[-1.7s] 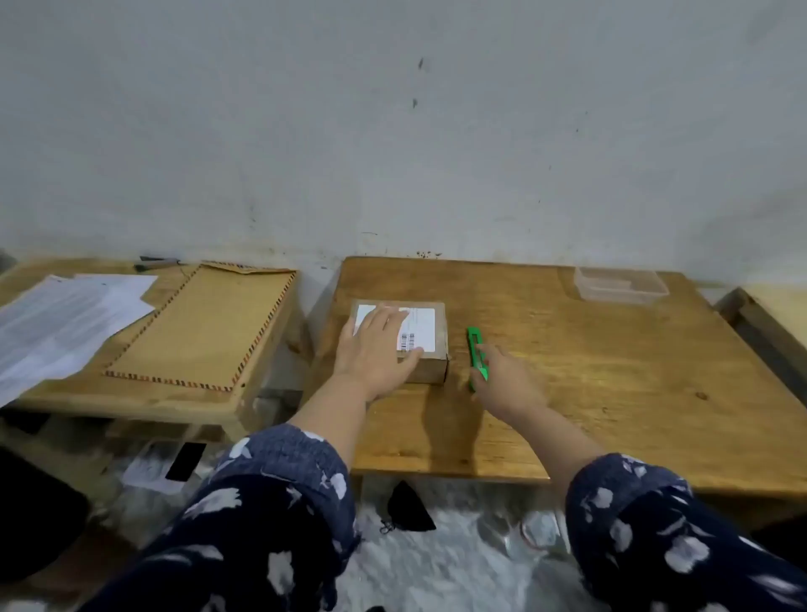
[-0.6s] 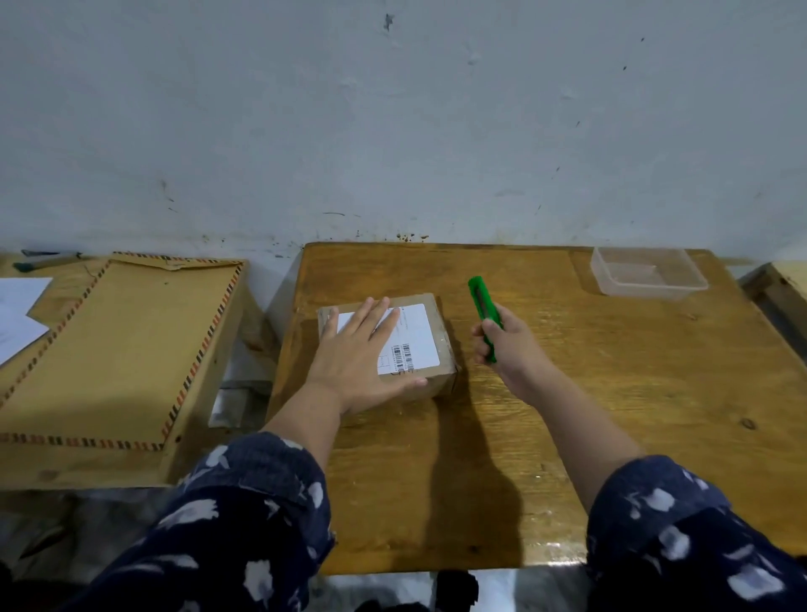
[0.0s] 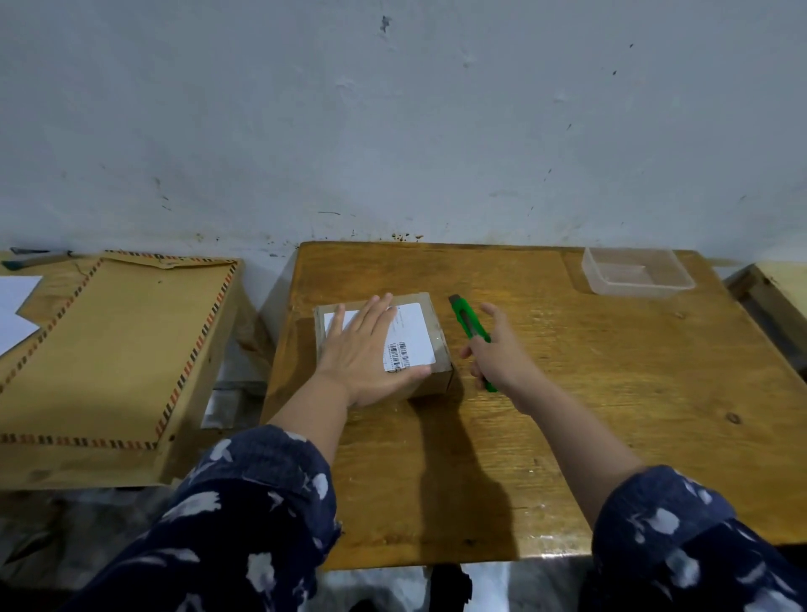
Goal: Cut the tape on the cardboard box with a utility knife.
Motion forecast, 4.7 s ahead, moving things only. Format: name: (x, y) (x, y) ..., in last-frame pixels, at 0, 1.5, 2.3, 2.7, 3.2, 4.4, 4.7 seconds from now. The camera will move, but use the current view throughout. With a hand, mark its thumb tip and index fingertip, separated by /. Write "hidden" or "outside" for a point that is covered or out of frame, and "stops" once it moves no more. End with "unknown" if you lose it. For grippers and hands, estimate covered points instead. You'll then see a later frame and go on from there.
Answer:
green utility knife: (474, 334) (441, 310) (458, 350) (449, 336) (438, 324) (481, 421) (493, 361)
left hand: (428, 365)/(397, 299) (430, 368)/(403, 299) (426, 367)/(402, 302) (428, 367)/(400, 302) (432, 366)/(397, 300) (432, 357)/(385, 294) (443, 334)/(402, 292)
right hand: (469, 336)/(479, 300) (453, 325)/(445, 289) (468, 365)/(457, 323) (458, 355)/(453, 310) (453, 355)/(444, 303) (487, 434)/(477, 388) (481, 371)/(489, 334)

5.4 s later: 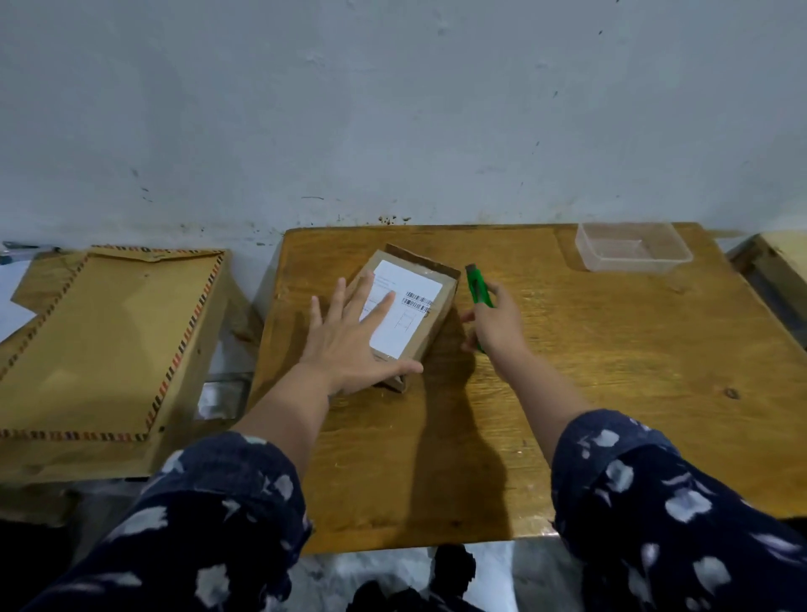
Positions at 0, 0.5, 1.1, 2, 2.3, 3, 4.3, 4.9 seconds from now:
cardboard box with white label: (397, 313) (398, 312) (395, 309) (415, 311) (411, 318) stops
green utility knife: (480, 298) (476, 340) (455, 397) (482, 294) (446, 383) (381, 388) (396, 395) (393, 393)
left hand: (420, 364)/(390, 284) (418, 353)/(394, 287) (423, 345)/(392, 285) (410, 359)/(388, 299) (388, 367)/(384, 305) (381, 365)/(385, 306) (381, 364)/(385, 303) (387, 361)/(393, 295)
right hand: (478, 305)/(488, 276) (473, 335)/(479, 308) (462, 369)/(452, 341) (485, 297)/(488, 273) (459, 362)/(444, 339) (432, 354)/(407, 326) (438, 355)/(415, 324) (435, 355)/(415, 327)

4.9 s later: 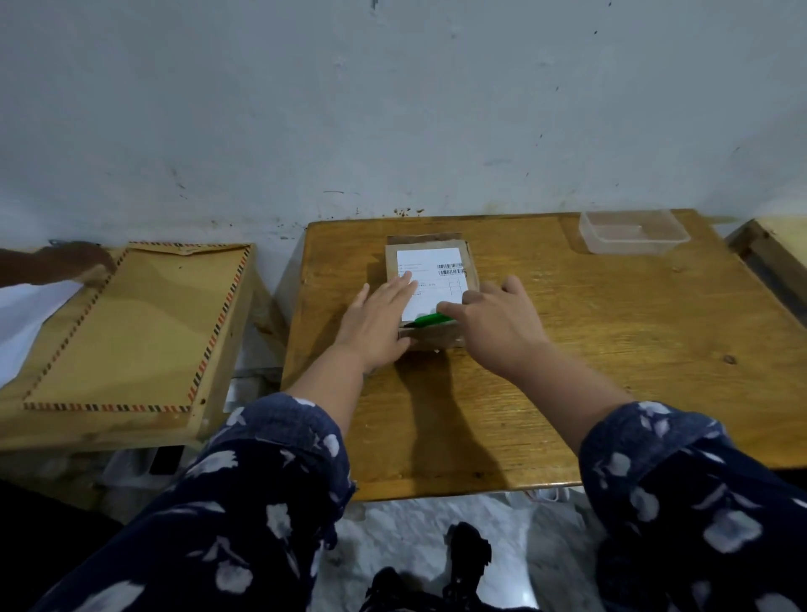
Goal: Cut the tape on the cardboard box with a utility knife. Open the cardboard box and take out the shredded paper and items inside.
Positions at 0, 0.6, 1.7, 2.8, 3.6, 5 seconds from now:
cardboard box with white label: (431, 290) (431, 290) (439, 281) (423, 312) (426, 335) (431, 306)
green utility knife: (434, 319) (482, 313) (534, 286) stops
left hand: (410, 333)/(414, 272) (416, 331)/(423, 277) (491, 299)/(442, 253) (447, 337)/(440, 278) (396, 356)/(354, 291) (442, 349)/(429, 260)
right hand: (456, 320)/(436, 297) (517, 308)/(482, 285) (533, 297)/(546, 284) (485, 334)/(502, 315) (479, 268)/(474, 256) (442, 302)/(437, 249)

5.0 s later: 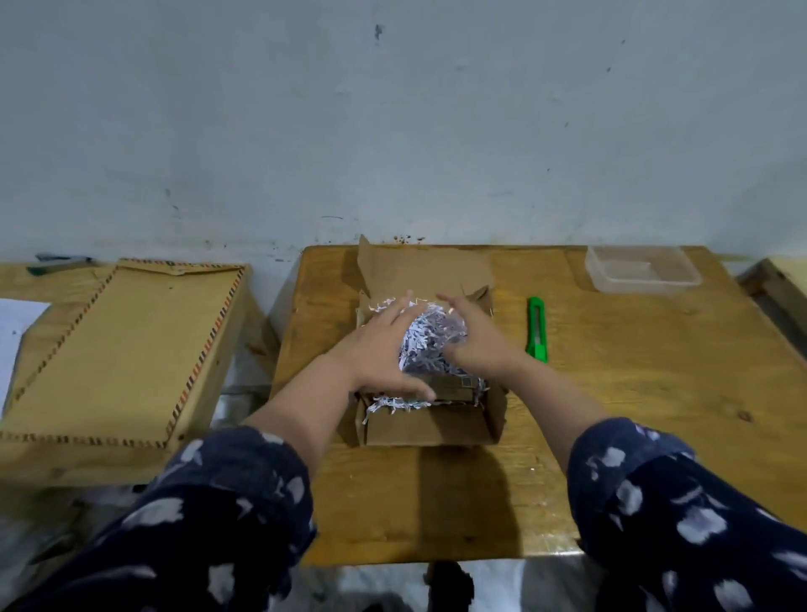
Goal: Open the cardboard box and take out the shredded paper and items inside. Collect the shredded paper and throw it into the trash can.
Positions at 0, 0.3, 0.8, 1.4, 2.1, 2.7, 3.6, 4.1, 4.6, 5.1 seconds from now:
bunch of shredded white paper: (427, 347) (419, 350) (414, 350) (489, 317) (655, 396) (674, 401) (695, 407) stops
stapler with mint green top: (451, 385) (451, 385) (417, 371) (492, 352) (693, 428) (713, 439) (694, 434) (741, 363) (735, 375) (747, 376)
left hand: (436, 398)/(426, 299) (408, 415)/(410, 306) (417, 394)/(407, 316) (483, 375)/(490, 278) (672, 449)/(653, 358) (693, 408)/(685, 366) (639, 379)/(647, 359) (634, 379)/(648, 355) (631, 378)/(646, 354) (662, 392)/(656, 349)
right hand: (437, 346)/(434, 288) (432, 417)/(430, 307) (425, 396)/(420, 313) (494, 376)/(505, 280) (684, 453)/(675, 359) (711, 425)/(707, 394) (709, 439)/(696, 408) (769, 368)/(743, 367) (771, 378)/(754, 375) (730, 371)/(725, 342)

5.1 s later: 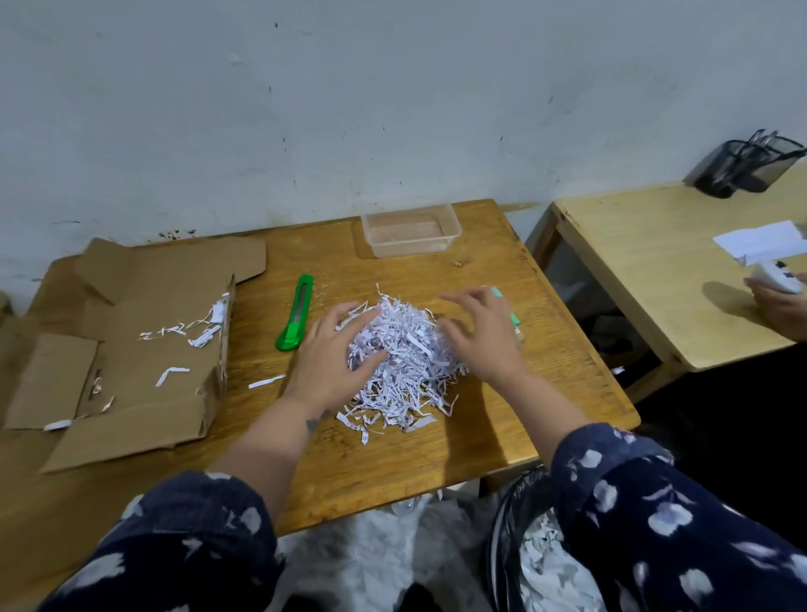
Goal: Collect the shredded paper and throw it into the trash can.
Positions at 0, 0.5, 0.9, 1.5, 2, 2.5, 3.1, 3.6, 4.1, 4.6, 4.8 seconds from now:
bunch of shredded white paper: (398, 358) (383, 362) (383, 358) (385, 358) (387, 376) (439, 393) (623, 485) (602, 546) (553, 577) stops
left hand: (384, 349)/(379, 307) (387, 407)/(361, 316) (394, 397)/(374, 312) (385, 385)/(367, 323) (363, 404)/(374, 343) (405, 446)/(411, 374) (677, 583)/(657, 500) (644, 606)/(627, 539) outside/(562, 553) (620, 605)/(612, 541) (651, 598)/(628, 527)
right hand: (438, 317)/(439, 289) (393, 381)/(403, 308) (379, 380)/(386, 310) (383, 382)/(388, 321) (391, 403)/(391, 339) (434, 454)/(447, 377) (686, 582)/(692, 502) (660, 608)/(656, 546) outside/(588, 560) (649, 608)/(640, 566) (686, 591)/(668, 544)

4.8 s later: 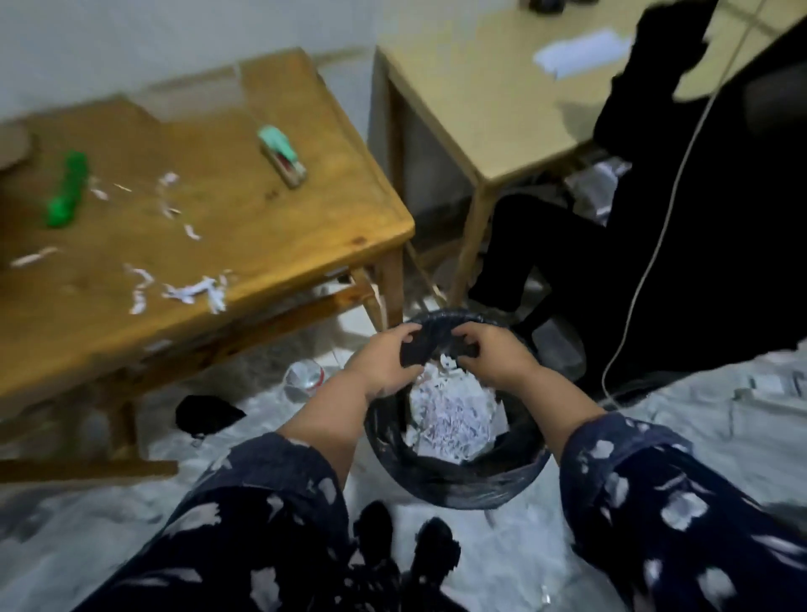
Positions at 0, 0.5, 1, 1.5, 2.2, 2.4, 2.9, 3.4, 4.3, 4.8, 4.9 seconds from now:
small white paper scraps: (195, 291) (195, 291) (141, 279) (154, 199) (134, 212) (122, 222) (152, 235) (176, 247) (300, 241) (269, 238) (244, 250)
left hand: (426, 368)/(418, 323) (203, 308)/(195, 273) (69, 266)/(39, 237) (93, 203)/(97, 176) (77, 216)/(87, 187) (51, 242)/(56, 222) (74, 256)/(73, 234) (95, 253)/(88, 231) (222, 250)/(221, 220) (216, 245)/(212, 218) (205, 253)/(200, 226)
right hand: (457, 357)/(452, 328) (248, 283)/(247, 264) (109, 276)/(144, 218) (136, 192)/(143, 161) (123, 223)/(113, 187) (94, 217)/(98, 189) (148, 237)/(146, 237) (170, 254)/(141, 232) (306, 230)/(290, 223) (275, 234)/(257, 231) (262, 240)/(241, 241)

